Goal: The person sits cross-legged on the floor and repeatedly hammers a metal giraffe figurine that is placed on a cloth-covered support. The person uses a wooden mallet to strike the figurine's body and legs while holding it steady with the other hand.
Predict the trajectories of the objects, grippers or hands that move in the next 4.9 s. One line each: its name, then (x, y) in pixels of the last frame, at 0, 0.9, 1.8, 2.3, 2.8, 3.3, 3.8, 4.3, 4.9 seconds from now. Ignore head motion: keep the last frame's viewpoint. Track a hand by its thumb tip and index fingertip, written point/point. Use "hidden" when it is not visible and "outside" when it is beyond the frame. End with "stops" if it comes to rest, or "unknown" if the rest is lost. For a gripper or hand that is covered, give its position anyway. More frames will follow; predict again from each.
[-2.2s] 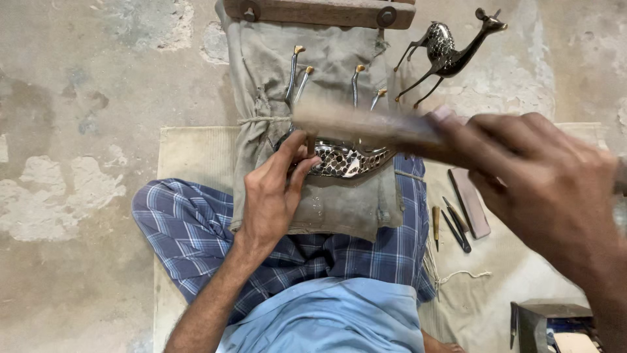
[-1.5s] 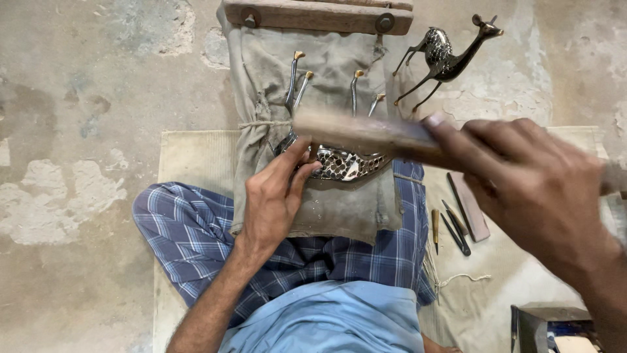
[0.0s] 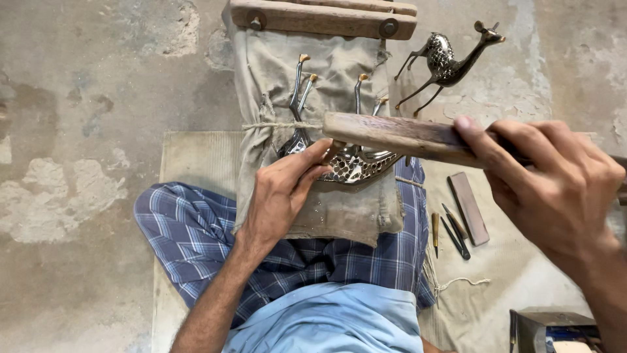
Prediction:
wooden mallet stick: (468, 146) (469, 146) (434, 101) (430, 97) (430, 95) (465, 117) (455, 119) (449, 106) (444, 103)
small metal chisel: (332, 153) (304, 148) (305, 145) (306, 143) (309, 142) (313, 142) (314, 146) (301, 143) (311, 140)
left hand: (326, 172)/(328, 138) (312, 166)/(298, 133) (317, 165)/(299, 135) (318, 166)/(301, 133) (318, 165)/(303, 135) (319, 167)/(306, 134) (321, 168)/(306, 136) (320, 162)/(296, 132) (318, 162)/(303, 131)
right hand: (484, 156)/(464, 132) (467, 152)/(442, 124) (476, 130)/(432, 73) (471, 137)/(445, 58) (474, 140)/(454, 63) (475, 139)/(443, 89) (472, 137)/(431, 87) (477, 121)/(432, 75) (471, 109)/(418, 64)

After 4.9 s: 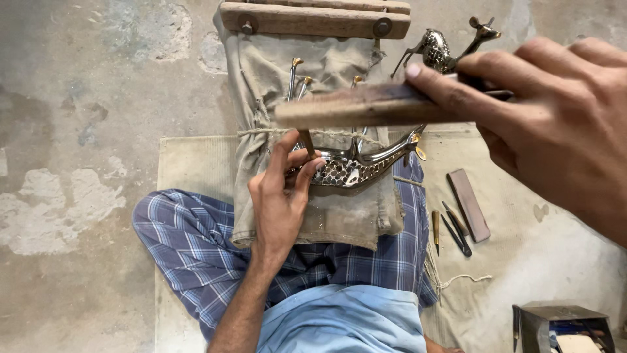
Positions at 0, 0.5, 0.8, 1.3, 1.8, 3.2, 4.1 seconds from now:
wooden mallet stick: (441, 102) (434, 94) (418, 66) (433, 91) (431, 94) (441, 102) (512, 155)
small metal chisel: (307, 141) (293, 140) (293, 140) (298, 141) (295, 137) (299, 137) (288, 128)
left hand: (315, 163)/(299, 132) (314, 160)/(287, 132) (311, 159)/(287, 132) (313, 157)/(288, 127) (310, 156)/(288, 126) (313, 160)/(293, 126) (299, 156)/(280, 114)
right hand: (469, 107)/(415, 64) (470, 106)/(414, 65) (448, 93)/(393, 39) (451, 85)/(391, 56) (464, 99)/(408, 66) (464, 108)/(406, 71) (406, 203)/(416, 178)

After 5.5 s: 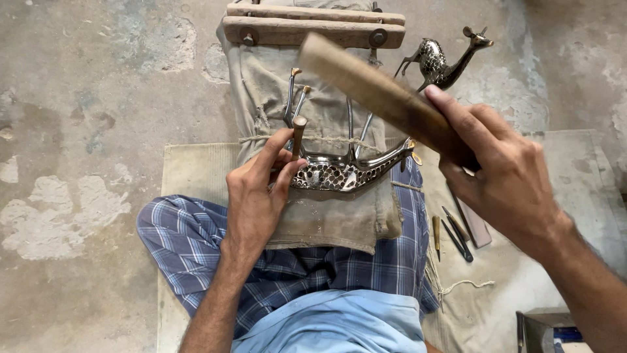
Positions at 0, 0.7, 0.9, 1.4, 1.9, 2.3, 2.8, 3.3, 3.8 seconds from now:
wooden mallet stick: (413, 116) (418, 117) (418, 116) (423, 120) (443, 112) (438, 145) (439, 129) (432, 140) (430, 130)
small metal chisel: (297, 140) (299, 140) (299, 140) (299, 139) (304, 134) (306, 133) stops
left hand: (302, 163)/(292, 125) (300, 164)/(294, 128) (300, 163)/(294, 127) (300, 165)/(294, 125) (302, 163)/(300, 120) (304, 161)/(302, 121) (307, 162)/(303, 122) stops
right hand: (444, 154)/(441, 95) (444, 163)/(443, 101) (451, 154)/(449, 97) (445, 164)/(444, 105) (451, 146)/(457, 88) (453, 165)/(427, 123) (451, 163)/(444, 114) (447, 161)/(433, 118) (454, 159)/(446, 110)

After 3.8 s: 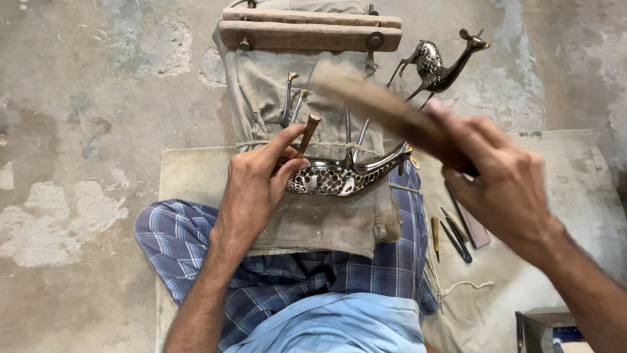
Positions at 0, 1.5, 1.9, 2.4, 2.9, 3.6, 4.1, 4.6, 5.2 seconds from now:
wooden mallet stick: (429, 131) (428, 164) (434, 147) (433, 177) (441, 158) (429, 167) (426, 169) (423, 166) (441, 175)
small metal chisel: (308, 136) (315, 132) (318, 132) (324, 136) (324, 133) (325, 134) (326, 134) stops
left hand: (306, 165)/(305, 125) (305, 162)/(312, 121) (309, 162)/(319, 124) (312, 162)/(323, 124) (311, 161)/(321, 124) (312, 161)/(325, 124) (313, 162)/(327, 124) stops
right hand: (452, 160)/(444, 111) (443, 187)/(426, 135) (448, 173)/(438, 127) (442, 201)/(424, 151) (442, 195)/(441, 136) (441, 203)/(434, 147) (436, 204)/(435, 152) (434, 201)/(438, 150) (427, 197)/(451, 146)

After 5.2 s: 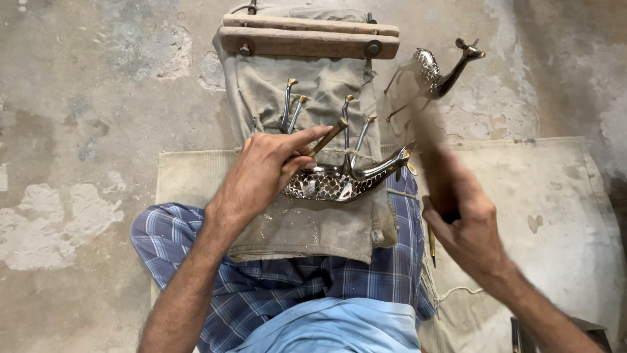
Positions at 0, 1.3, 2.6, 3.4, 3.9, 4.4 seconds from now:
wooden mallet stick: (437, 176) (415, 195) (422, 182) (424, 194) (412, 191) (428, 178)
small metal chisel: (327, 139) (332, 147) (336, 149) stops
left hand: (315, 164)/(328, 125) (319, 171)/(334, 137) (320, 171)/(340, 141) stops
right hand: (424, 198)/(446, 147) (426, 224)/(424, 180) (431, 217)/(440, 168) (419, 230)/(429, 184) (421, 231)/(429, 177) (438, 206)/(446, 165)

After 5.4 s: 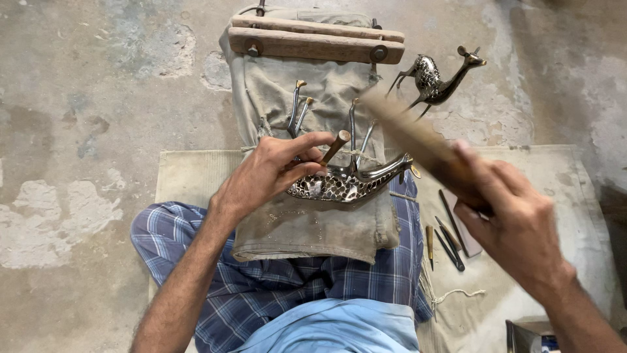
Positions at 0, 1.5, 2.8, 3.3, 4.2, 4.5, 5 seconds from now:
wooden mallet stick: (451, 172) (449, 190) (469, 186) (444, 181) (436, 184) (443, 159) (442, 169)
small metal chisel: (333, 150) (338, 157) (342, 160) (333, 148) (317, 162) stops
left hand: (322, 175)/(336, 138) (322, 179)/(343, 148) (324, 180)/(347, 152) (322, 164)/(336, 137) (317, 183)/(315, 144) stops
right hand: (456, 198)/(463, 150) (450, 210)/(454, 171) (461, 210)/(485, 171) (463, 213)/(462, 161) (446, 209)/(426, 163) (452, 195)/(458, 137) (452, 197)/(444, 154)

